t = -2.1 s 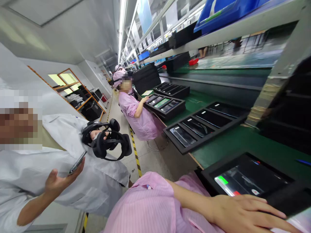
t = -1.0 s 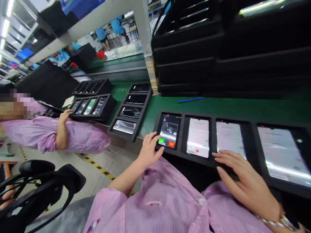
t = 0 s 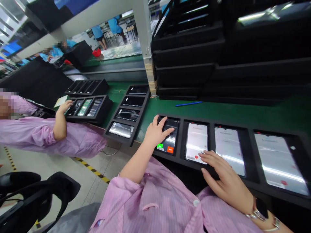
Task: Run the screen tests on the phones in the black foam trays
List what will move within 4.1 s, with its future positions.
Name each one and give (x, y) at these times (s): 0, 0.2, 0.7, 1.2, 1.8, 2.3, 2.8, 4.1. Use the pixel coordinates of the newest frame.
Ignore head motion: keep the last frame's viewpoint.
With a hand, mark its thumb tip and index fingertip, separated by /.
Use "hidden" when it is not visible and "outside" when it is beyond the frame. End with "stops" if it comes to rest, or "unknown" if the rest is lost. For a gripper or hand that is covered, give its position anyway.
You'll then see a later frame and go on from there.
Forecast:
left hand: (173, 129)/(166, 117) (173, 129)/(167, 119) (166, 126)/(162, 115) (166, 147)/(161, 128) (165, 143)/(160, 127) (165, 138)/(159, 124) (158, 138)/(157, 125) (160, 142)/(158, 131)
right hand: (204, 168)/(200, 158) (204, 168)/(200, 158) (205, 167)/(201, 158) (204, 166)/(200, 155) (205, 165)/(199, 155) (261, 179)/(256, 166) (295, 189)/(290, 176) unknown

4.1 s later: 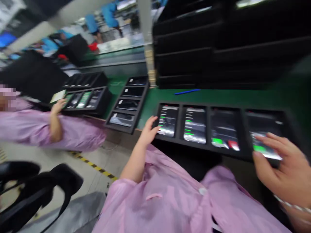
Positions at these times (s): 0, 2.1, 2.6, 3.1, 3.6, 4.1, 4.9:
left hand: (161, 127)/(159, 118) (198, 152)/(192, 132) (202, 141)/(192, 124) (180, 125)/(175, 111) (191, 133)/(189, 123) (192, 131)/(191, 122) (195, 146)/(197, 136)

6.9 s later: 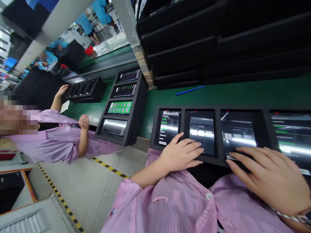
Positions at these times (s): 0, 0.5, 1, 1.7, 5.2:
left hand: (203, 162)/(203, 150) (202, 163)/(202, 151) (202, 163)/(203, 151) (219, 149)/(213, 129) (115, 117)/(112, 113)
right hand: (232, 165)/(233, 156) (231, 164)/(232, 157) (228, 159)/(232, 157) (232, 152)/(245, 138) unknown

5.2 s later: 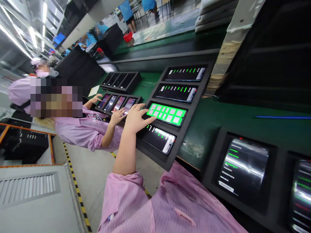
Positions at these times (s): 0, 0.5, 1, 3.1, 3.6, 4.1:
left hand: (155, 118)/(150, 111) (157, 119)/(152, 107) (147, 106)/(144, 99) unknown

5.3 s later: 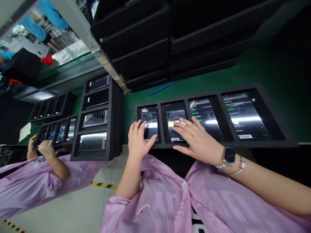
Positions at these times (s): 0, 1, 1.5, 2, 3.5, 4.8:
left hand: (154, 134)/(146, 122) (149, 129)/(141, 119) (177, 141)/(173, 127) (184, 146)/(185, 136) (184, 144)/(185, 134) (186, 132)/(180, 116)
right hand: (174, 144)/(172, 128) (240, 135)/(255, 116) (240, 136)/(247, 130) (239, 135)/(243, 130) (242, 134)/(242, 129) (243, 129)/(246, 113)

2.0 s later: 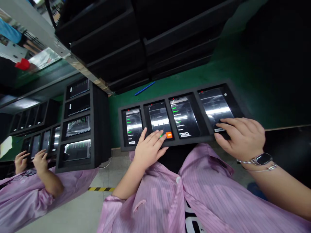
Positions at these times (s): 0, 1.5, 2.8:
left hand: (168, 147)/(167, 136) (167, 145)/(168, 135) (168, 133)/(160, 118)
right hand: (214, 131)/(217, 125) (216, 130)/(217, 125) (216, 126)/(218, 111)

